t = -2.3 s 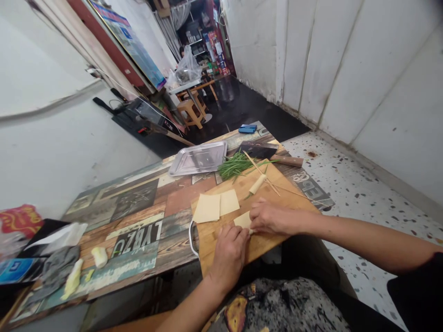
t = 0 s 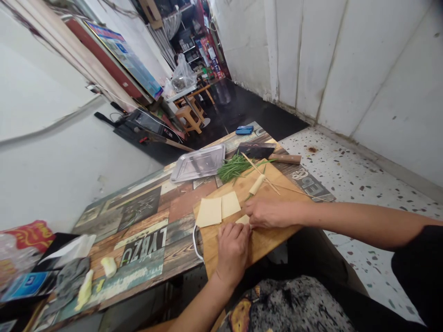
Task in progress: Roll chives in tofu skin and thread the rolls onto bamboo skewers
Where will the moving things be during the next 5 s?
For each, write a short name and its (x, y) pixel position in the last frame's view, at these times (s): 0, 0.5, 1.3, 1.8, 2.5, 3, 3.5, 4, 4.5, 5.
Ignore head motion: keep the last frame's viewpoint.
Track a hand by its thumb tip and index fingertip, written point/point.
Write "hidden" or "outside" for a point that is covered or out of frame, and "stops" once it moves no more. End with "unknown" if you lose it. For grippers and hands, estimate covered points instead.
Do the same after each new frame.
tofu skin chive roll: (257, 184) (257, 184) (257, 184) (257, 184) (257, 184) (257, 185) (253, 187) (260, 233) (256, 231) (251, 223)
bamboo skewer: (280, 187) (280, 187) (280, 187) (280, 187) (280, 187) (278, 185) (271, 189) (272, 232) (268, 231) (264, 225)
tofu skin chive roll: (244, 221) (245, 219) (249, 217) (244, 221) (242, 217) (246, 215) (245, 212) stops
left hand: (249, 231)/(251, 230) (248, 229)/(250, 221) (247, 221)/(247, 224) (241, 226)/(245, 220) (245, 222)/(245, 216) (245, 219)/(245, 218) (245, 215)/(243, 218) stops
right hand: (248, 227)/(258, 226) (248, 223)/(258, 224) (260, 204)/(262, 203) (251, 218)/(256, 218) (243, 219)/(249, 221) (269, 180)/(270, 183) (272, 185)/(271, 191) (278, 233)/(273, 236) (273, 231)/(269, 233) (266, 222)/(266, 227)

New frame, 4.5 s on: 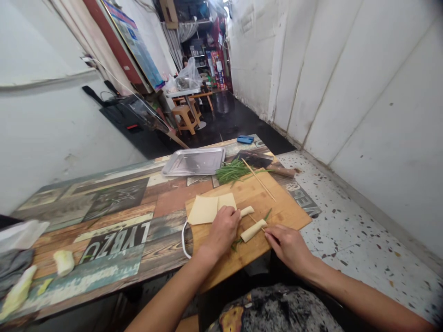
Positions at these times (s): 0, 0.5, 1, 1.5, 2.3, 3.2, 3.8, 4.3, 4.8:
tofu skin chive roll: (253, 231) (248, 224) (246, 216) (258, 190) (259, 195) stops
bamboo skewer: (265, 231) (260, 227) (255, 218) (266, 192) stops
tofu skin chive roll: (244, 212) (243, 212) (243, 211) (253, 188) (253, 194) stops
tofu skin wrapper: hidden hidden hidden (204, 210) (202, 210) (201, 208) (224, 207) (234, 238) (233, 239)
left hand: (240, 216)/(239, 221) (241, 216)/(240, 222) (243, 222)/(241, 221) (255, 199)/(251, 199) (196, 235)/(200, 229) (196, 228)/(199, 220) (200, 228)/(204, 217) (222, 246)/(228, 237) (214, 221)/(221, 212)
right hand: (268, 233)/(263, 235) (260, 225)/(259, 231) (254, 219)/(254, 223) (265, 193)/(266, 197) (214, 216)/(217, 217) (211, 215)/(216, 218) (230, 220)/(227, 223) (234, 176)/(236, 172) (231, 163)/(231, 163)

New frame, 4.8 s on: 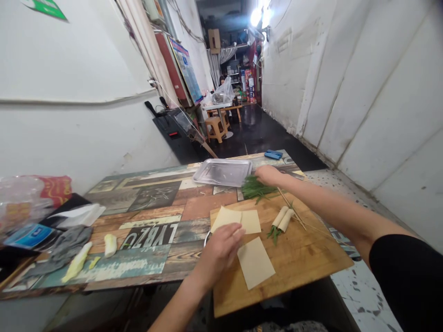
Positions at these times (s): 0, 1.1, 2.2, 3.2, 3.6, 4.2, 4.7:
small bunch of chives: (253, 184) hidden (260, 160) (254, 194) (258, 192) (262, 187) (250, 196)
left hand: (239, 239)/(246, 231) (250, 179)/(251, 177) (263, 169)/(266, 172) unknown

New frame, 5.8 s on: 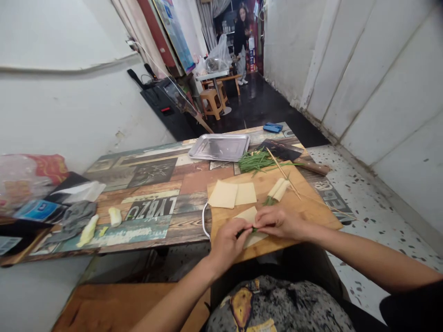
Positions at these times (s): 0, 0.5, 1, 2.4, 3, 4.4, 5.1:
tofu skin wrapper: (250, 225) (248, 222) (248, 222) (245, 218) stops
left hand: (253, 230)/(254, 230) (249, 239)/(258, 234) (249, 247)/(254, 233) (244, 232)/(255, 228) (248, 231)/(254, 230) (248, 225)/(249, 229) (246, 225)/(245, 227)
right hand: (257, 228)/(255, 232) (264, 234)/(258, 233) (265, 239)/(259, 233) (256, 223)/(259, 228) (258, 232)/(255, 230) (251, 229)/(254, 227) (250, 227)/(252, 226)

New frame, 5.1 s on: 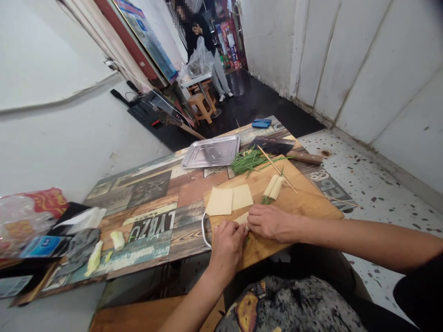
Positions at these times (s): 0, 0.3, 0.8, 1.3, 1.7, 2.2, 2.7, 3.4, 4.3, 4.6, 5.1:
tofu skin chive roll: (276, 188) (276, 188) (276, 188) (276, 188) (277, 188) (277, 189) (266, 236) (264, 233) (262, 230) (259, 228) (255, 225)
bamboo skewer: (289, 187) (289, 187) (289, 187) (289, 186) (289, 186) (288, 185) (278, 233) (275, 229) (272, 227) (270, 224) (265, 221)
tofu skin chive roll: (271, 186) (271, 186) (271, 186) (271, 186) (271, 186) (270, 187) (258, 233) (256, 229) (255, 227) (253, 223) (249, 221)
tofu skin wrapper: (243, 220) (241, 221) (243, 218) (247, 216) stops
left hand: (246, 230)/(245, 232) (245, 230)/(245, 232) (242, 224)/(245, 219) (243, 222)/(247, 218) (244, 220)/(247, 219) (243, 219)/(246, 218) (242, 216)/(243, 223) (244, 215)/(247, 218) (244, 214)/(245, 221) (243, 215)/(247, 218) (245, 217)/(248, 219)
right hand: (250, 232)/(252, 230) (249, 228)/(254, 227) (246, 223)/(251, 221) (274, 193)/(278, 196) (290, 189)/(294, 192) (291, 187)/(290, 190) (284, 230)/(282, 237) (280, 233)/(277, 236) (279, 229)/(278, 237) (275, 226)/(273, 232) (268, 222)/(266, 227)

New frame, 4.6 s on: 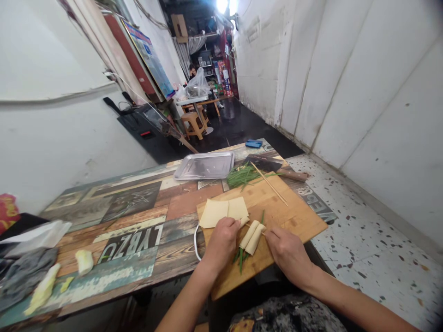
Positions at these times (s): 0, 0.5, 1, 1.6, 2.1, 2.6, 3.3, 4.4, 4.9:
tofu skin chive roll: (255, 239) (250, 236) (258, 229) (269, 213) (276, 203) stops
bamboo skewer: (264, 234) (259, 232) (266, 224) (278, 211) (286, 202) stops
tofu skin chive roll: (248, 234) (245, 232) (253, 224) (263, 210) (270, 200) stops
tofu skin wrapper: (242, 222) (241, 224) (249, 218) (258, 206) (265, 198) stops
tofu skin wrapper: (213, 213) (213, 213) (213, 213) (213, 213) (213, 212) (243, 249) (240, 248) (242, 242) (242, 242)
left hand: (239, 226)/(242, 229) (241, 228)/(243, 230) (249, 220)/(251, 222) (252, 215)/(254, 209) (201, 241)/(203, 230) (241, 260)/(246, 246) (236, 260)/(240, 254) (229, 170)/(228, 175) (236, 175)/(234, 177)
right hand: (269, 236)/(267, 243) (262, 233)/(260, 238) (268, 221)/(268, 228) (258, 203)/(261, 206) (222, 215)/(226, 219) unknown

